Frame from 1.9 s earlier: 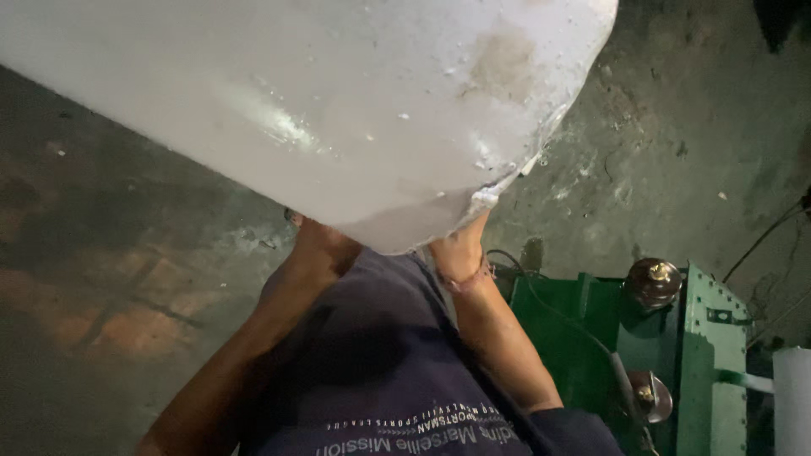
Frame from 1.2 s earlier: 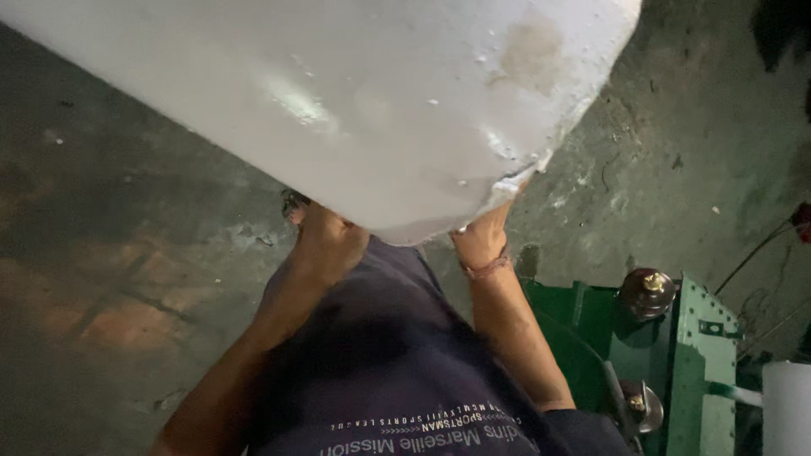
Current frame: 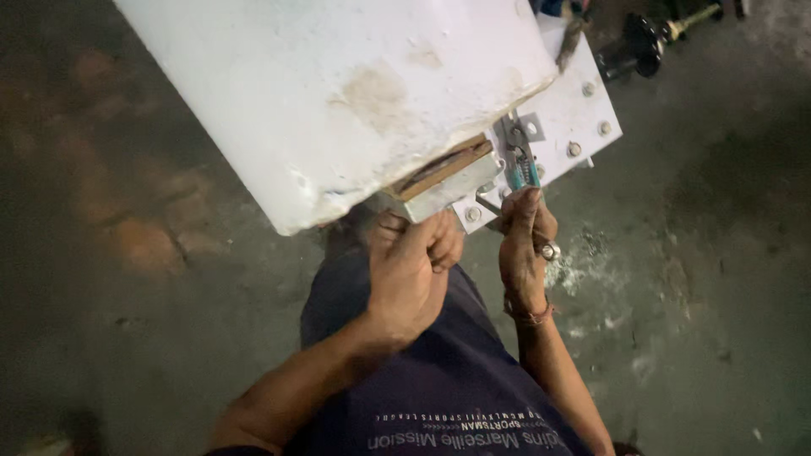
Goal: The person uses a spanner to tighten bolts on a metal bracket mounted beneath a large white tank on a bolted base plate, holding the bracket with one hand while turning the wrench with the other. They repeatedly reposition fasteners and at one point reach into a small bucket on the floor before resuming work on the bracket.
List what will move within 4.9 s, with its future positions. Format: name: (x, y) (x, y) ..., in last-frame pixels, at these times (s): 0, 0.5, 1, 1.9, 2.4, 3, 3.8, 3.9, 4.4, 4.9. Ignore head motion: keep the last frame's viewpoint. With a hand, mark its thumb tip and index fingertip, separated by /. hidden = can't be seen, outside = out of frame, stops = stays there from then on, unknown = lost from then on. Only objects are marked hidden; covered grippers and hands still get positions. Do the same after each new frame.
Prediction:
silver offset ring spanner: (517, 225) (486, 201) (493, 212) (522, 224) (538, 231) (516, 249) (498, 221) (495, 224) (508, 223) (547, 209)
left hand: (437, 211)/(424, 251) (426, 198)/(432, 196) (414, 181)/(416, 192) (429, 210)/(424, 203) (418, 213)/(419, 214) (429, 214)/(430, 212) (422, 190)/(431, 200) (419, 192)/(426, 202) (421, 194)/(431, 198) (431, 186)/(444, 201)
right hand: (537, 196)/(508, 219) (434, 192)/(435, 175) (429, 170)/(445, 162) (461, 183)/(482, 169) (478, 186)/(491, 184) (455, 212)/(489, 213) (443, 176)/(470, 185) (439, 178)/(464, 184) (448, 190)/(478, 199) (472, 169)/(503, 174)

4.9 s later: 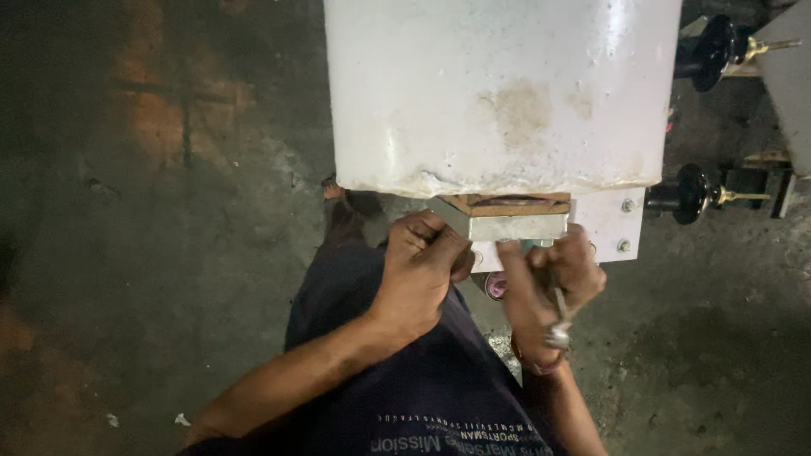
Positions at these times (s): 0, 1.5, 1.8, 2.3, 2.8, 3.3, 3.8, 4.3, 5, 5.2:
silver offset ring spanner: (559, 301) (548, 272) (544, 270) (552, 270) (579, 285) (582, 289) (537, 313) (456, 350) (490, 324) (486, 328)
left hand: (467, 226)/(471, 245) (465, 203)/(483, 207) (471, 194)/(481, 203) (482, 193)/(477, 204) (397, 199)/(399, 206) (342, 239)/(350, 245) (310, 222)/(320, 230) (376, 248)/(394, 269) (471, 283)/(495, 305) (464, 290)/(484, 306)
right hand: (510, 230)/(535, 250) (515, 233)/(525, 240) (509, 234)/(520, 240) (516, 233)/(527, 240) (568, 239)/(564, 254) (586, 250)/(565, 268) (561, 290)/(528, 299) (430, 319)/(438, 318) (463, 315)/(467, 299) (459, 315)/(463, 302)

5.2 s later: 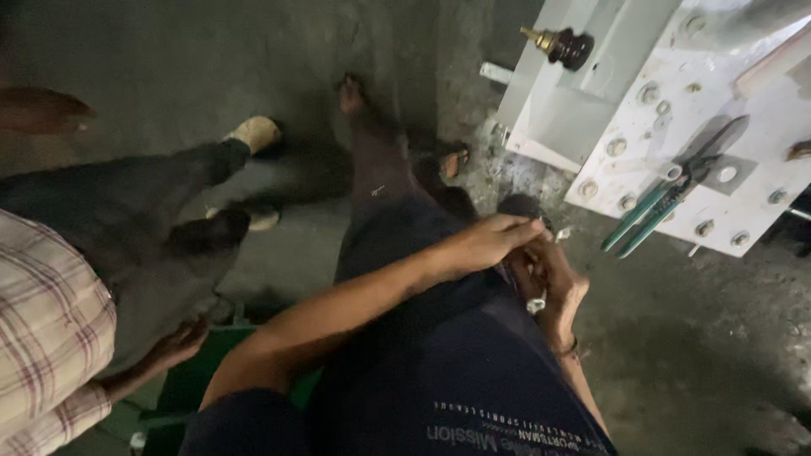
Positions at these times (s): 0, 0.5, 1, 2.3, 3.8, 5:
silver offset ring spanner: (545, 276) (583, 248) (774, 289) (653, 219) (709, 274) (568, 166)
left hand: (543, 226)/(553, 252) (554, 183)/(560, 191) outside (638, 109)/(638, 111) (648, 108)/(670, 84) (710, 96)/(715, 84)
right hand: (518, 251)/(530, 239) (558, 200)/(579, 188) outside (697, 110)/(723, 117) (733, 179)/(733, 210) (579, 136)/(535, 149)

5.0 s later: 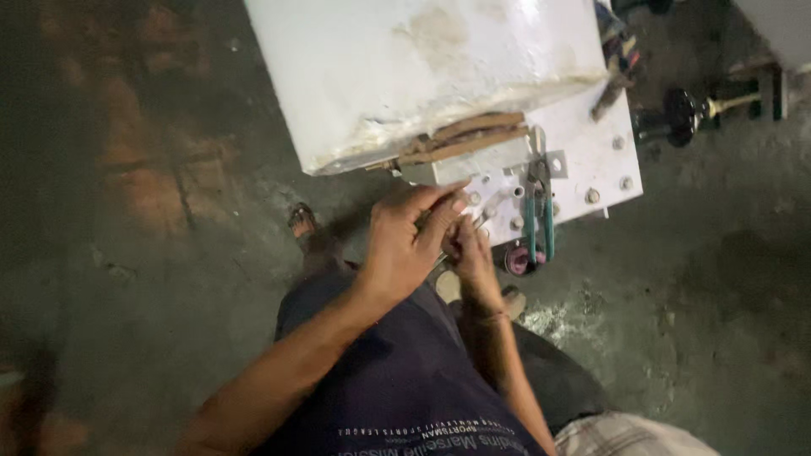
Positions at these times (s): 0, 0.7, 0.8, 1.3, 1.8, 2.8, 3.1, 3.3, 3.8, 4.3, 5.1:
silver offset ring spanner: (469, 231) (497, 234) (544, 236) (620, 216) (651, 237) (502, 192) (502, 186) (573, 201) (556, 196) (504, 185) (597, 233)
left hand: (459, 202)/(465, 187) (479, 237)/(489, 206) (468, 220)/(476, 195) (462, 197)/(465, 190) (460, 213)/(446, 217) (448, 206)/(446, 194) (452, 204)/(451, 189) (450, 206)/(444, 204) (449, 230)/(437, 236) (452, 202)/(450, 202) (438, 185)/(462, 179)
right hand: (460, 212)/(443, 234) (499, 231)/(490, 230) (520, 231)/(528, 234) (512, 206)/(563, 203) (512, 222)/(559, 221) (474, 197)/(479, 179) (477, 193)/(489, 184) (494, 203)/(536, 193) (532, 175)/(542, 174) (474, 186)/(489, 172) (610, 237)/(589, 254)

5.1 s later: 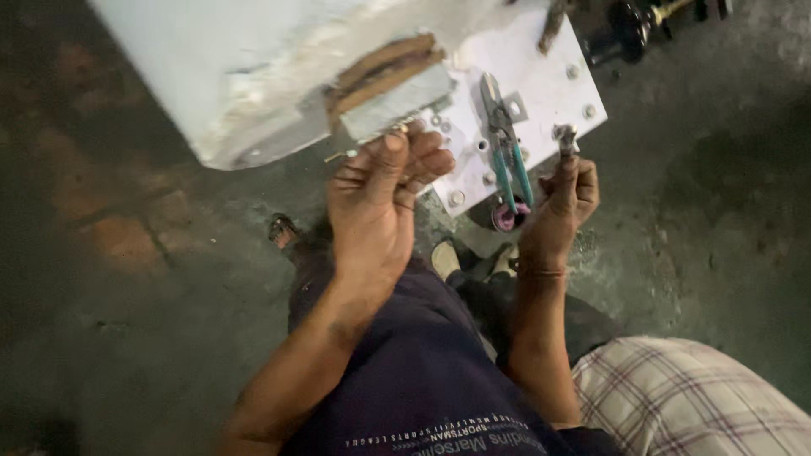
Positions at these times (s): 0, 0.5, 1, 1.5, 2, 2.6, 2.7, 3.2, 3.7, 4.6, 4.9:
silver offset ring spanner: (564, 158) (514, 188) (439, 204) (505, 172) (560, 155) (508, 130) (460, 132) (550, 125) (505, 124) (540, 124) (549, 143)
left hand: (395, 143)/(417, 132) (392, 150)/(419, 148) (350, 186)/(365, 182) (371, 177)/(367, 154) (379, 174)/(364, 156) (374, 173)/(358, 166) (374, 164)/(358, 153) (378, 164)/(365, 144) (371, 177)/(354, 170) (366, 181)/(355, 178) (395, 195)/(364, 161)
right hand: (577, 159)/(561, 181) (525, 171)/(514, 186) (394, 186)/(438, 192) (418, 186)/(472, 172) (427, 173)/(487, 180) (410, 167)/(480, 137) (426, 150)/(464, 125) (421, 173)/(497, 157) (420, 150)/(476, 130) (461, 122)/(509, 142) (462, 158)/(526, 142)

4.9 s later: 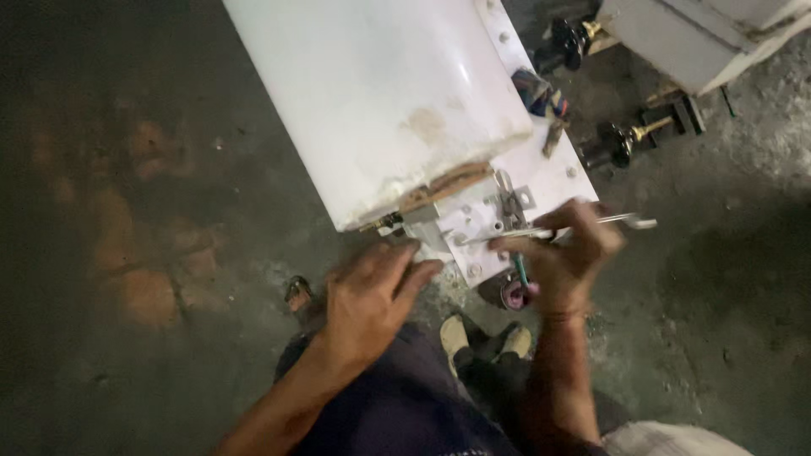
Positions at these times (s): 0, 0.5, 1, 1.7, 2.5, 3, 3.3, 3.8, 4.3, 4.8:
silver offset ring spanner: (558, 229) (651, 193) (657, 198) (519, 214) (698, 187) (625, 194) (510, 224) (665, 202) (662, 194) (611, 193)
left hand: (438, 261)/(417, 233) (481, 223)/(461, 179) (483, 217)/(460, 178) (483, 221)/(456, 183) (489, 217)/(456, 176) (482, 225)/(453, 182) (487, 221)/(453, 173) (487, 216)/(452, 166) (495, 219)/(461, 177) (489, 231)/(456, 192)
right hand: (490, 236)/(539, 228) (549, 217)/(634, 201) (562, 213)/(637, 186) (526, 219)/(519, 214) (590, 221)/(624, 179) (595, 207)/(616, 175) (512, 215)/(523, 218) (588, 228)/(661, 197) (586, 235)/(663, 179) (556, 214)/(623, 158)

